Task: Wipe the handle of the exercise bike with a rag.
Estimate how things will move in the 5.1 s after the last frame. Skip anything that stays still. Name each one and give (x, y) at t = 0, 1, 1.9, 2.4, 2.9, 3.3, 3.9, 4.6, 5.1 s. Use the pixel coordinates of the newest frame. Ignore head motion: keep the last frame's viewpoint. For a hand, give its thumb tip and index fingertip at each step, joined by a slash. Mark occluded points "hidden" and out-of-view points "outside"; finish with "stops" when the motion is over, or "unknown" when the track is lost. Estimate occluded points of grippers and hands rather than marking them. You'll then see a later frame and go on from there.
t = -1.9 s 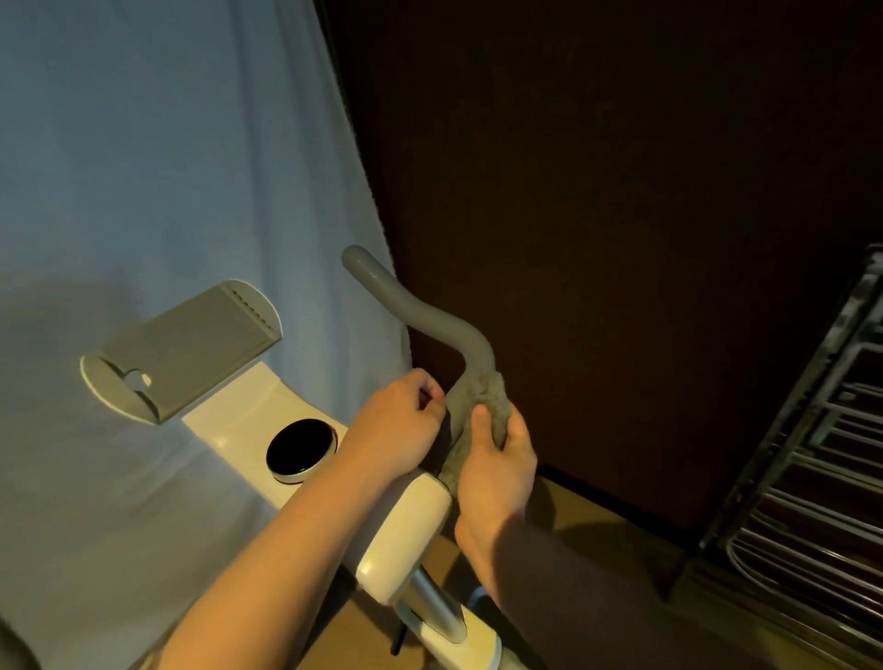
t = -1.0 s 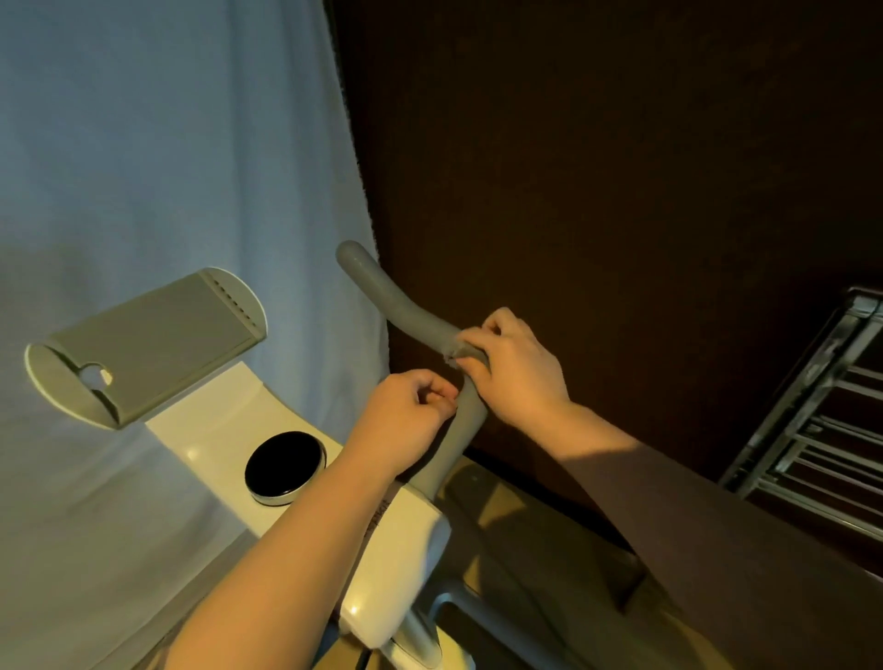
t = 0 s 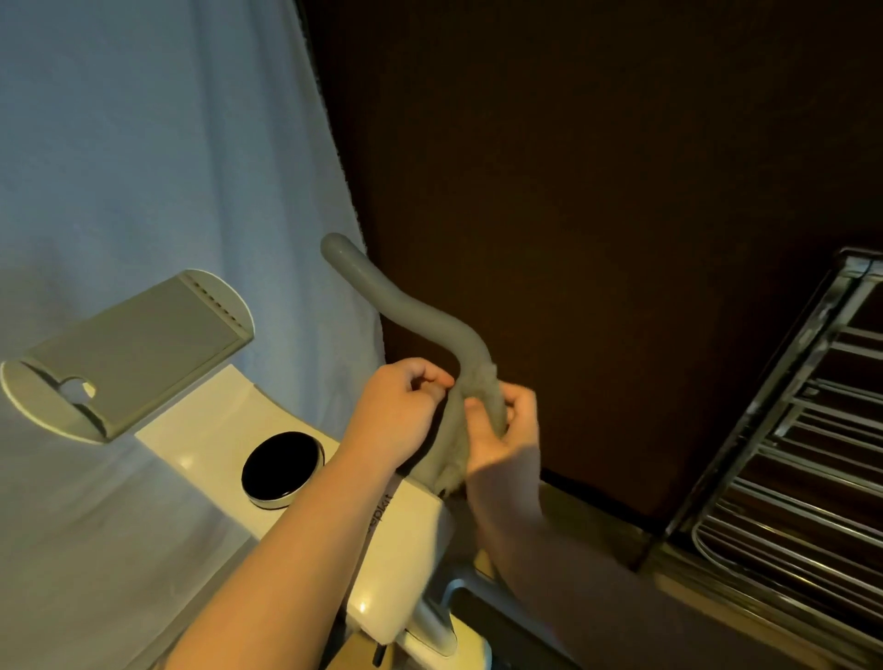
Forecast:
grey rag: (470, 413) (432, 439) (415, 449) (355, 500) (334, 427) (331, 439) (455, 371) (424, 329) (445, 330)
left hand: (440, 377)/(460, 379) (394, 394)/(414, 397) (315, 462)/(343, 449) (305, 459)/(334, 435) (239, 474)/(256, 431) (275, 449)/(290, 442) (372, 394)/(389, 390) (460, 370)/(445, 394) (484, 380)/(460, 385)
right hand: (465, 396)/(475, 384) (403, 435)/(402, 411) (398, 448)/(396, 414) (338, 516)/(329, 476) (309, 432)/(319, 416) (308, 451)/(291, 415) (444, 380)/(438, 347) (411, 338)/(402, 315) (432, 330)/(427, 303)

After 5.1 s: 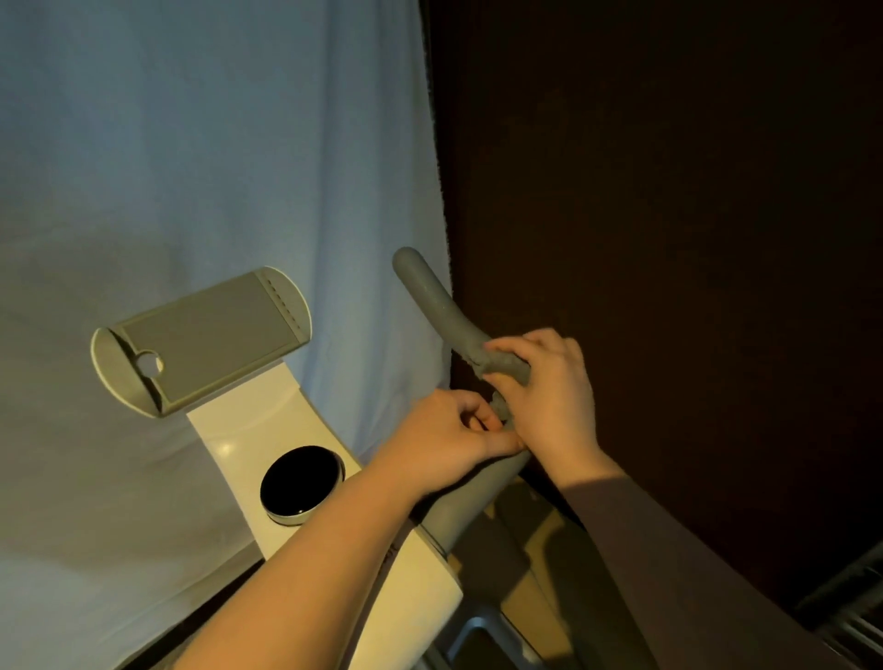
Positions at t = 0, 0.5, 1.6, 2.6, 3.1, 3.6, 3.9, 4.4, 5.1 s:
grey rag: (502, 369) (522, 365) (496, 461) (453, 485) (472, 482) (475, 468) (479, 476) (518, 455) (546, 416)
left hand: (531, 437)/(505, 435) (524, 434)/(505, 432) (427, 464)/(451, 477) (410, 483)/(424, 508) (409, 478)/(431, 496) (411, 469)/(431, 477) (413, 466)/(433, 471) (485, 430)/(482, 443) (498, 421)/(494, 447)
right hand: (488, 366)/(487, 336) (511, 355)/(522, 336) (481, 446)/(492, 409) (428, 486)/(436, 447) (445, 479)/(455, 444) (460, 459)/(474, 419) (462, 467)/(476, 427) (506, 441)/(525, 415) (553, 406)/(569, 396)

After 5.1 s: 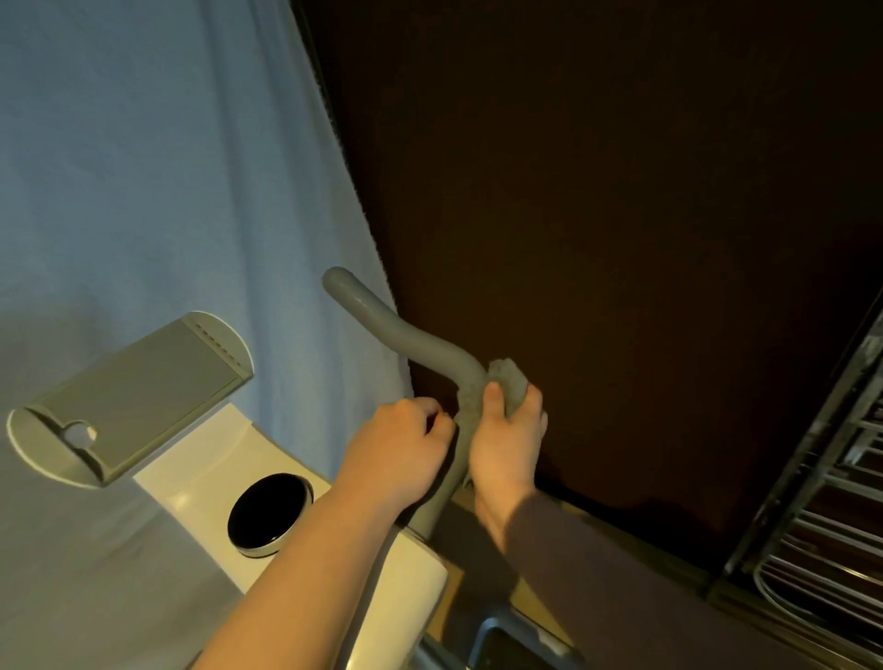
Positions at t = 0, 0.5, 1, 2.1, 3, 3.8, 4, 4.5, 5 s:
grey rag: (495, 394) (492, 390) (498, 411) (463, 393) (487, 405) (462, 368) (424, 339) (420, 336) (437, 339)
left hand: (450, 407)/(453, 432) (448, 407)/(448, 437) (447, 407)/(451, 431) (441, 406)/(453, 414) (452, 413)/(463, 417) (464, 389)/(458, 396) (452, 381)/(452, 371) (449, 385)/(451, 374) (459, 384)/(457, 382)
right hand: (498, 382)/(512, 371) (480, 387)/(502, 366) (503, 397)/(501, 402) (452, 394)/(453, 368) (465, 398)/(487, 370) (454, 374)/(452, 352) (427, 342)/(428, 324) (429, 341)/(431, 324) (445, 346)/(454, 327)

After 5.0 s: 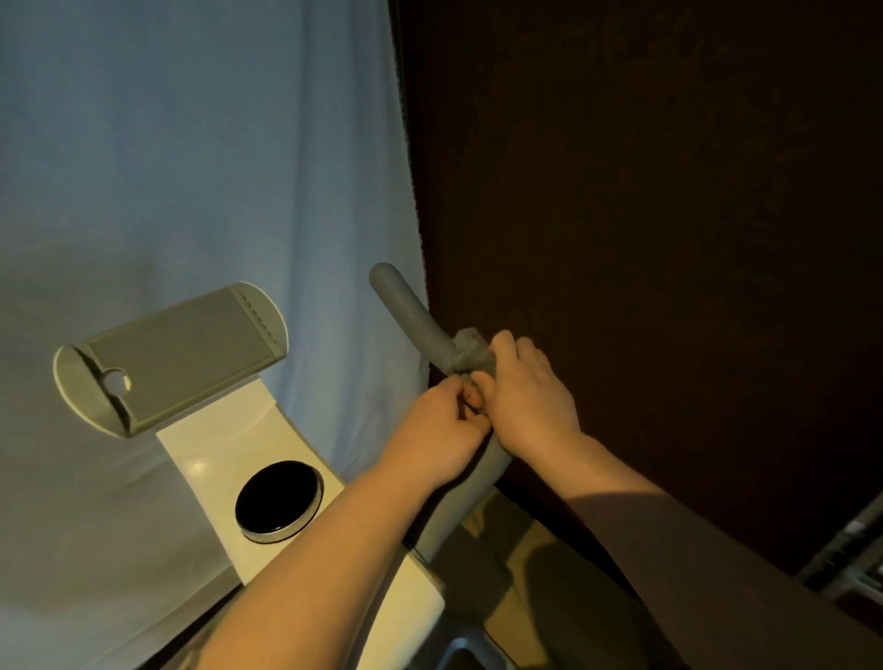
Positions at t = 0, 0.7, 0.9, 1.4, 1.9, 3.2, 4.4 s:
grey rag: (472, 355) (456, 351) (481, 371) (483, 365) (488, 365) (416, 330) (390, 291)
left hand: (487, 406)/(485, 403) (487, 411)/(478, 427) (489, 404)/(486, 422) (486, 408)/(488, 423) (483, 406)/(481, 421) (489, 411)/(478, 426) (497, 415)/(489, 413)
right hand: (479, 364)/(492, 346) (465, 350)/(460, 333) (486, 382)/(485, 349) (481, 362)/(486, 346) (484, 360)/(489, 344) (418, 333)/(399, 305) (387, 291)/(390, 277)

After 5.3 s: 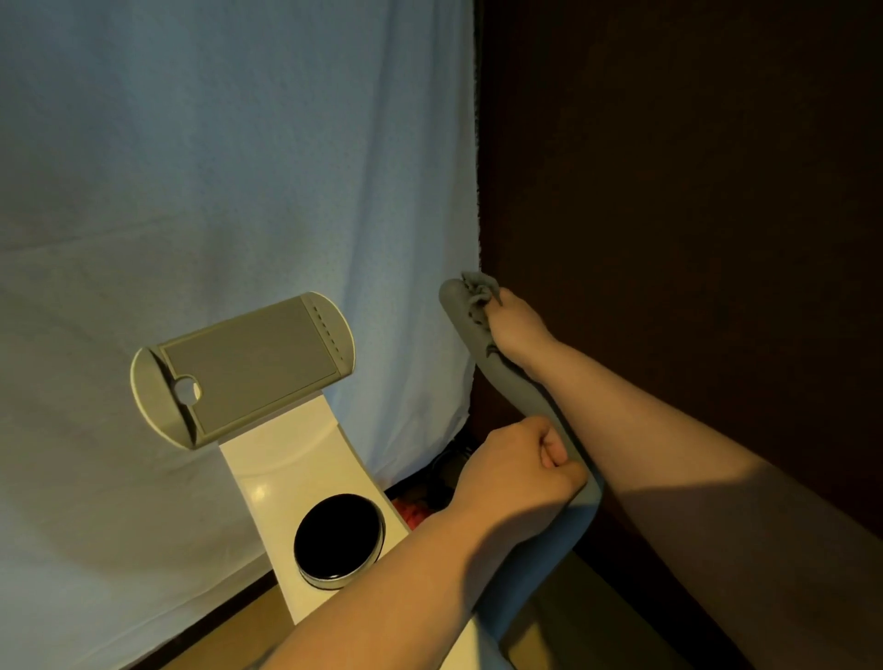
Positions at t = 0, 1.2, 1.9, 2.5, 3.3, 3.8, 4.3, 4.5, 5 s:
grey rag: (480, 297) (462, 314) (556, 402) (541, 409) (494, 383) (473, 355) (470, 347) (458, 317) (450, 304)
left hand: (577, 468)/(566, 463) (577, 463)/(567, 460) (573, 468)/(562, 479) (576, 512)/(572, 473) (569, 519)/(548, 501) stops
right hand: (487, 292)/(478, 291) (466, 327)/(451, 291) (557, 416)/(559, 384) (540, 402)/(538, 362) (499, 381)/(485, 355) (481, 351)/(464, 328) (475, 346)/(466, 323) (461, 317)/(454, 297) (456, 307)/(451, 277)

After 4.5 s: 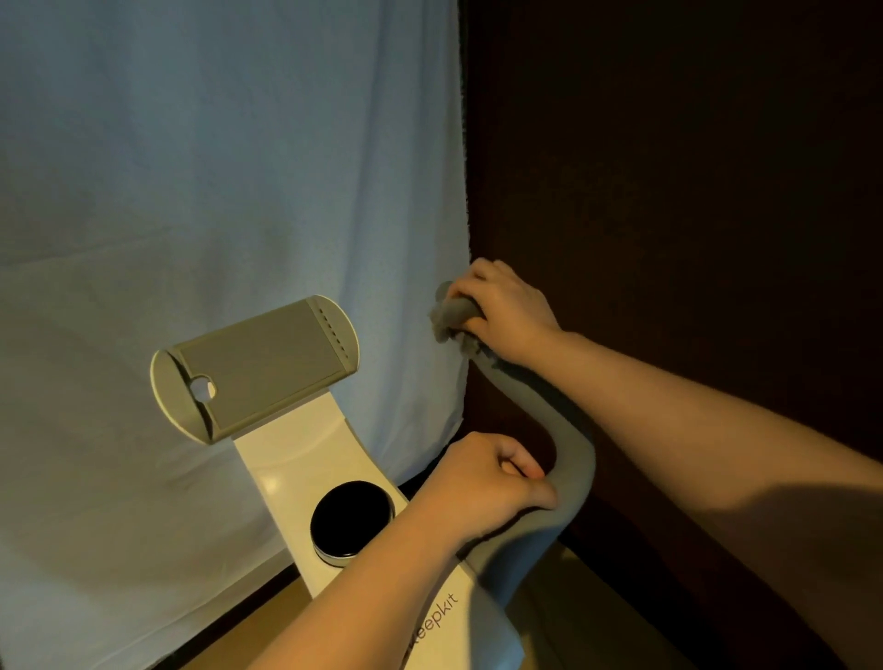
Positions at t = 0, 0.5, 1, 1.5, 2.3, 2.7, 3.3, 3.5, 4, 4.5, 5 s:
grey rag: (454, 316) (447, 305) (446, 301) (443, 295) (466, 334) (524, 381) (566, 408) (578, 445) (592, 440) (562, 507) (548, 484)
left hand: (562, 495)/(552, 480) (561, 498)/(550, 481) (560, 497)/(550, 482) (561, 497)/(551, 480) (563, 504)/(548, 484) (562, 497)/(548, 481) (565, 495)/(553, 483) (566, 494)/(555, 484) (563, 493)/(554, 487) (530, 457)/(553, 484) (509, 482)/(508, 511)
right hand: (457, 316)/(450, 298) (452, 307)/(447, 279) (451, 292)/(443, 273) (431, 280)/(448, 272) (460, 335)/(471, 314) (519, 381)/(526, 359) (561, 399)/(576, 377) (576, 434)/(588, 404) (598, 432)/(604, 417) (556, 487)/(592, 464) (534, 458)/(524, 420)

